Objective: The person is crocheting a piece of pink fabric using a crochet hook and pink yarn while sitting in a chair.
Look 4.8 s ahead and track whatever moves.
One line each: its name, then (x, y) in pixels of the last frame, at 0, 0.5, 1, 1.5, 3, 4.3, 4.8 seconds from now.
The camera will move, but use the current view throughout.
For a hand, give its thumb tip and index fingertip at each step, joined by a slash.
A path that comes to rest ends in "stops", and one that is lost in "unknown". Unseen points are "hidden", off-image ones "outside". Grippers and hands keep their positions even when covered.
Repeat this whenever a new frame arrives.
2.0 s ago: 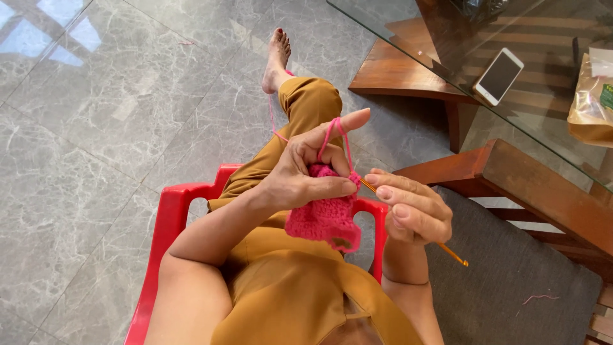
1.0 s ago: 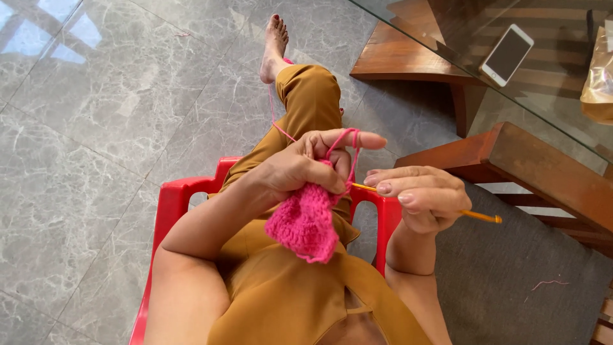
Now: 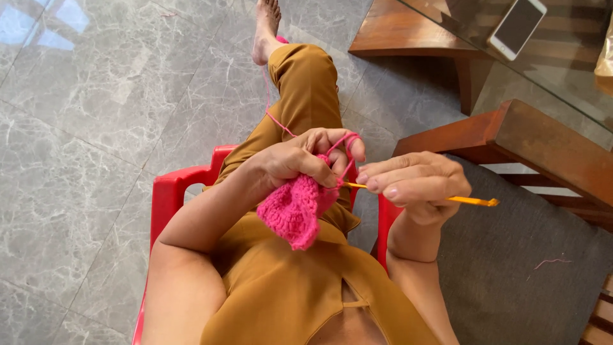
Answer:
orange crochet hook: (417, 194) (409, 144) (380, 134) (360, 122) (347, 121) (416, 112) (433, 142)
pink crocheted fabric piece: (299, 205) (330, 178) (335, 151) (343, 169) (312, 162) (357, 151) (369, 177)
left hand: (333, 184)/(359, 158) (355, 168)/(352, 131) (353, 127)/(329, 84) (277, 145)/(281, 98) (331, 140)/(329, 132) (277, 119)/(257, 106) (299, 159)/(282, 172)
right hand: (399, 193)/(392, 196) (404, 143)/(398, 142) (369, 129)/(358, 126) (357, 115)/(352, 119) (352, 112)/(343, 120) (418, 106)/(405, 114) (426, 139)/(413, 147)

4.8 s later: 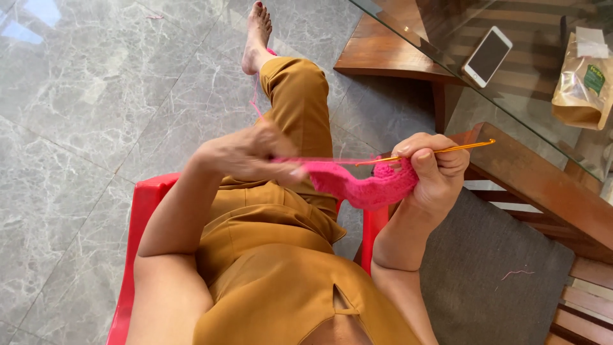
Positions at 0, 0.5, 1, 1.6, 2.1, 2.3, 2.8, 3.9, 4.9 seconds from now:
orange crochet hook: (424, 152) (401, 155) (400, 153) (384, 166) (389, 176) (398, 177) (402, 145) (360, 189) (391, 163)
pink crocheted fabric piece: (364, 184) (361, 184) (355, 160) (335, 180) (325, 156) (341, 192) (309, 174) (316, 181) (311, 192)
left hand: (298, 164)/(280, 176) (327, 133)/(300, 131) (368, 191)/(343, 92) (364, 162)/(340, 82) (363, 165)/(357, 108) (375, 183)/(373, 113) (346, 171)/(353, 139) (355, 153)/(350, 103) (357, 184)/(356, 155)
right hand: (418, 150)/(405, 156) (381, 150)/(376, 157) (400, 149)/(389, 143) (383, 170)/(378, 152) (383, 172)/(379, 158) (389, 183)/(397, 167) (415, 146)/(392, 150) (344, 187)/(354, 170) (402, 160)/(382, 161)

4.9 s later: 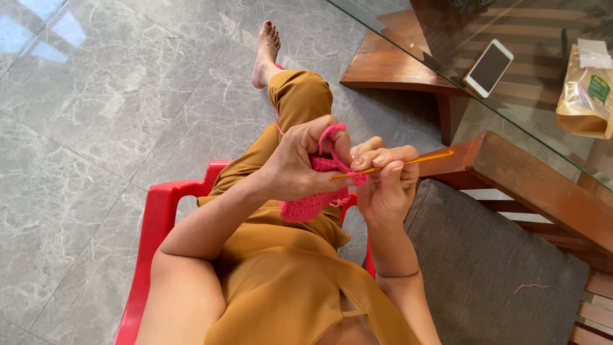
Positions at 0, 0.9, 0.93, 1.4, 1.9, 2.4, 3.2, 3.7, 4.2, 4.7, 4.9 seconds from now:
orange crochet hook: (393, 166) (395, 182) (394, 183) (385, 187) (399, 182) (418, 184) (386, 175) (385, 182) (408, 201) (417, 203) (418, 204)
pink crocheted fabric piece: (316, 192) (329, 201) (329, 200) (334, 200) (325, 200) (313, 200) (334, 187) (328, 200) (318, 199) (314, 199) (309, 200)
left hand: (360, 184)/(358, 157) (360, 169)/(337, 87) (361, 169)/(337, 86) (360, 164)/(334, 91) (353, 173)/(348, 88) (343, 183)/(363, 110) (365, 169)/(355, 106) (358, 188)/(358, 114) (355, 189)/(366, 124) (348, 185)/(363, 135) (346, 184)/(366, 147)
right hand: (403, 162)/(384, 164) (386, 181)/(386, 178) (387, 179)/(388, 177) (376, 177)/(379, 175) (400, 189)/(399, 178) (416, 185)/(408, 177) (382, 176)/(384, 174) (380, 194)/(379, 179) (411, 214)/(404, 195) (421, 214)/(413, 198) (418, 213)/(408, 197)

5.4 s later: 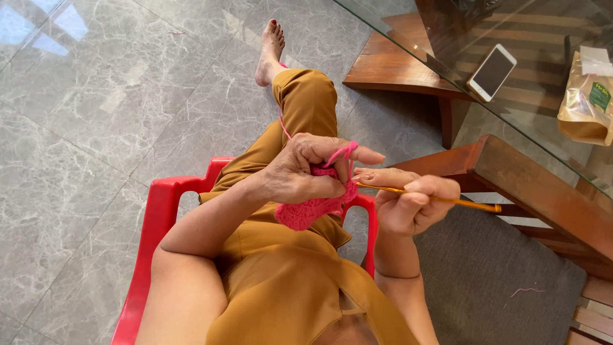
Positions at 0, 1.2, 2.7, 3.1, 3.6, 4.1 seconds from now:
orange crochet hook: (424, 196) (422, 167) (396, 161) (404, 167) (403, 181) (373, 184)
pink crocheted fabric piece: (312, 198) (320, 197) (337, 187) (339, 188) (340, 191) (330, 199)
left hand: (348, 194)/(373, 164) (355, 190)/(364, 176) (360, 185)/(370, 130) (351, 169)/(353, 128) (364, 172)/(314, 66) (366, 171)/(336, 82)
right hand: (425, 201)/(414, 189) (433, 169)/(421, 168) (400, 164)/(394, 160) (407, 167)/(405, 164) (401, 181)/(403, 177) (358, 178)/(368, 180)

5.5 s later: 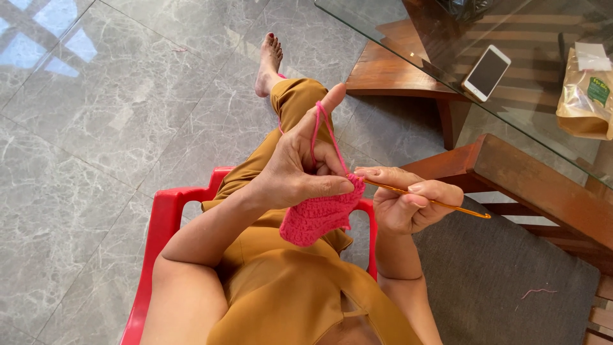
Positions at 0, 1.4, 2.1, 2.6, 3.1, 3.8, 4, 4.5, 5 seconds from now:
orange crochet hook: (420, 197) (407, 160) (393, 150) (407, 155) (416, 169) (421, 174) (420, 159) (431, 168) (396, 211)
pink crocheted fabric piece: (321, 209) (327, 199) (346, 183) (345, 177) (343, 184) (351, 189) (340, 184) (335, 186) (336, 177)
left hand: (351, 193)/(336, 90) (355, 178)/(361, 126) (355, 174)/(331, 93) (342, 174)/(345, 112) (362, 177)/(349, 99) (375, 186)/(350, 91) (365, 180)/(353, 103) (360, 175)/(363, 159) (364, 165)/(357, 118)
right hand: (422, 205)/(417, 194) (412, 157)/(403, 160) (403, 144)/(398, 148) (419, 153)/(411, 155) (422, 170)/(415, 168) (436, 178)/(429, 172) (436, 159)/(420, 158) (439, 167)/(425, 165) (386, 210)/(396, 198)

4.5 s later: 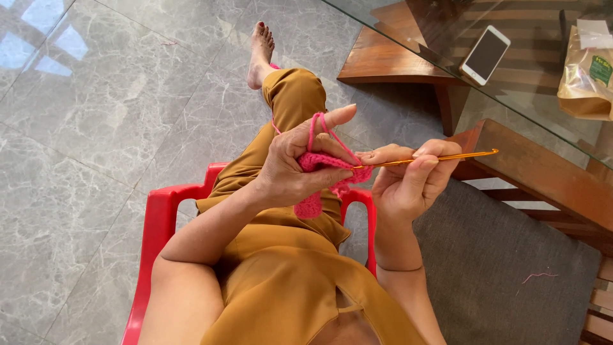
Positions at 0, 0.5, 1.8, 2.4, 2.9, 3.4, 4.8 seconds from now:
orange crochet hook: (424, 159) (389, 205) (385, 166) (362, 176) (404, 190) (412, 176) (378, 183)
pink crocheted fabric piece: (326, 181) (326, 173) (325, 184) (325, 183) (316, 186) (312, 192) (320, 192)
left hand: (351, 170)/(354, 153) (356, 158)/(346, 110) (350, 179)/(352, 124) (355, 167)/(343, 106) (345, 177)/(346, 119) (336, 186)/(351, 152) (348, 173)/(321, 77)
right hand: (433, 158)/(418, 157) (378, 205)/(389, 192) (404, 165)/(405, 162) (351, 180)/(361, 183) (411, 196)/(416, 192) (418, 175)/(421, 175) (374, 188)/(388, 186)

